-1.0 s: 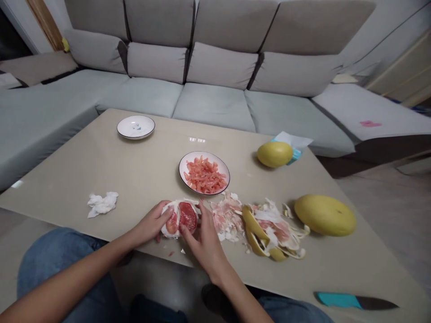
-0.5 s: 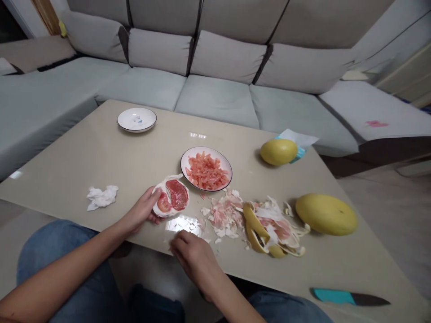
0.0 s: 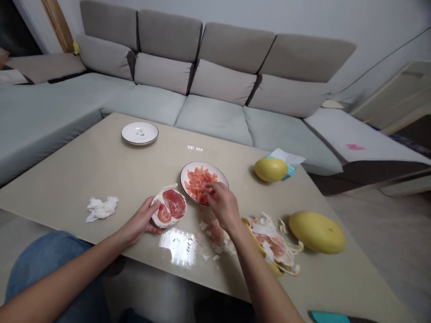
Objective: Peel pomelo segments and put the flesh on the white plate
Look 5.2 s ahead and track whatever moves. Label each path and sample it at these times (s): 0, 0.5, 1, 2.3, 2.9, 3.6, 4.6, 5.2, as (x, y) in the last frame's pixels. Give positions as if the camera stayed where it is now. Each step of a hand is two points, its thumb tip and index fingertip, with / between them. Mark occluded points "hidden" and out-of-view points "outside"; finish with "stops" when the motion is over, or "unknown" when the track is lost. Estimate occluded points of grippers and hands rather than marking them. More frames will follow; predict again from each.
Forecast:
partly peeled pomelo chunk: (169, 206) (171, 209) (165, 217) (167, 215) (166, 214) (163, 214) stops
small piece of pink pomelo flesh: hidden hidden hidden hidden hidden (175, 207) (187, 208) (188, 209)
left hand: (163, 202)/(165, 202) (164, 209)/(166, 198) (168, 212)/(166, 199) (165, 209)/(163, 198) (165, 208)/(162, 199) (164, 208)/(160, 198) (164, 203)/(165, 199) (162, 203)/(164, 196)
right hand: (209, 192)/(204, 189) (172, 219)/(184, 204) (167, 226)/(177, 199) (171, 216)/(183, 201) (177, 216)/(182, 202) (174, 208)/(177, 206) (183, 205)/(181, 209) (181, 206)/(182, 209)

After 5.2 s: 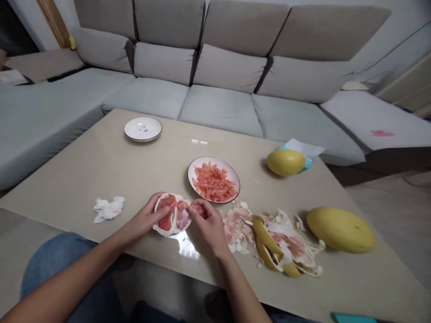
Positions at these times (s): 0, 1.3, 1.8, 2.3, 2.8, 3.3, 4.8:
small piece of pink pomelo flesh: (197, 209) (216, 251) (207, 237) (206, 239) (203, 243) (204, 241) (198, 238)
left hand: (170, 205)/(172, 196) (214, 259)/(211, 239) (206, 240)/(202, 233) (208, 242)/(205, 237) (207, 241)/(204, 235) (207, 246)/(204, 240) (206, 247)/(204, 238)
right hand: (190, 207)/(191, 209) (214, 259)/(207, 226) (213, 242)/(208, 230) (209, 245)/(207, 232) (212, 238)/(205, 236) (213, 241)/(206, 247) (206, 239)/(202, 239)

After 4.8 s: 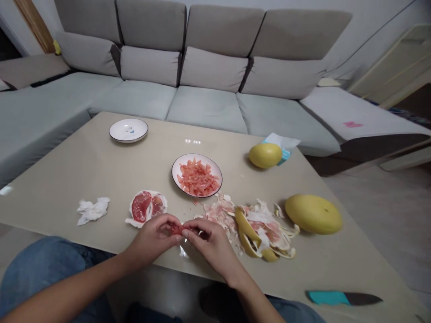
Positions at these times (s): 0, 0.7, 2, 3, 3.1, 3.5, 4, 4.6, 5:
small piece of pink pomelo flesh: (176, 230) (176, 226) (168, 231) (169, 231) (169, 231) (162, 232) (162, 230) (169, 233) (175, 229)
left hand: (183, 237)/(182, 230) (184, 234)/(182, 224) (181, 235)/(174, 231) (184, 232)/(183, 232) (182, 231)/(182, 232) (175, 235)/(174, 238) (178, 231)/(178, 237) (180, 226)/(182, 229) (179, 231)/(181, 221)
right hand: (183, 230)/(181, 230) (182, 230)/(180, 228) (180, 231)/(177, 235) (186, 226)/(184, 229) (185, 228)/(183, 230) (185, 228)/(185, 234) (193, 219)/(187, 225) (206, 188)/(200, 184) (206, 200)/(202, 199)

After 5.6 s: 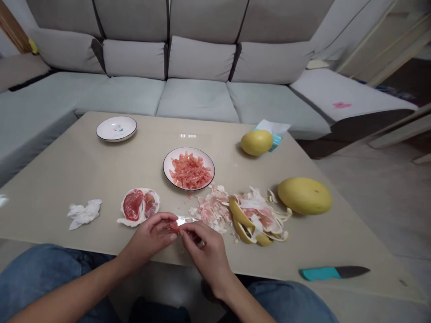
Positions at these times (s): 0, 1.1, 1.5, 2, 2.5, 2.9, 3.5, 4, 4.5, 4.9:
small piece of pink pomelo flesh: (174, 228) (167, 222) (170, 218) (173, 219) (176, 221) stops
left hand: (177, 234)/(176, 219) (170, 220)/(171, 221) (165, 215)/(172, 211) (170, 222)/(175, 210) (176, 227)/(177, 213) (177, 230)/(179, 217) (176, 225)/(176, 213) (176, 229)/(178, 217) stops
right hand: (182, 231)/(177, 232) (182, 229)/(182, 233) (200, 217)/(195, 217) (203, 216)/(201, 216) (184, 236)/(177, 232) (184, 233)/(179, 232) (186, 232)/(183, 233) (183, 232)/(178, 230) (185, 231)/(182, 233) (185, 234)/(178, 228)

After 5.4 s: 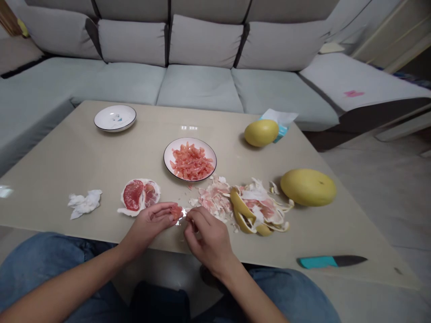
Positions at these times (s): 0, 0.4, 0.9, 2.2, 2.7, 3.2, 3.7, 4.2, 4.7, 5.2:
small piece of pink pomelo flesh: (176, 213) (176, 212) (176, 212) (179, 218) (178, 225) (175, 221) (178, 224) (167, 219) (164, 223) (165, 225)
left hand: (176, 216)/(178, 205) (177, 218)/(178, 206) (176, 217)/(177, 205) (179, 223)/(179, 212) (179, 225)/(178, 220) (174, 218)/(176, 211) (176, 223)/(177, 215) (170, 216)/(172, 210) (177, 225)/(176, 224) (172, 226)/(177, 227)
right hand: (191, 223)/(183, 220) (186, 227)/(175, 216) (186, 227)/(175, 216) (184, 222)/(184, 216) (181, 222)/(182, 221) (184, 218)/(183, 220) (182, 218)/(182, 216) (181, 221)/(185, 205) (183, 227)/(182, 205) (182, 227)/(180, 206)

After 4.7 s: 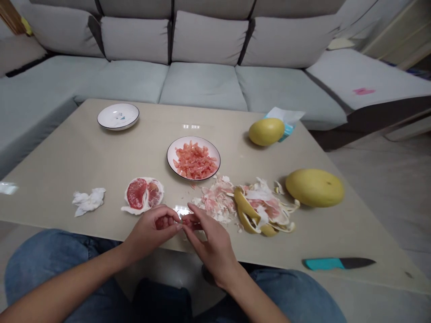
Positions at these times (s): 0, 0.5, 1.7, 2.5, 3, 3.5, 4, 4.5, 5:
small piece of pink pomelo flesh: (168, 222) (169, 224) (164, 222) (162, 227) (168, 230) (181, 221) (180, 227) (180, 223) (181, 226)
left hand: (181, 224)/(180, 222) (176, 225)/(181, 226) (174, 223)/(179, 224) (171, 212)/(174, 213) (167, 204)/(180, 209) (182, 225)/(183, 215) (184, 229)/(181, 224) (179, 221)/(178, 217) (180, 223)/(179, 218)
right hand: (187, 226)/(186, 204) (186, 226)/(184, 205) (195, 215)/(192, 209) (206, 170)/(204, 161) (171, 241)/(166, 228) (185, 223)/(180, 220) (184, 227)/(182, 226) (190, 221)/(185, 218) (187, 224)/(185, 220)

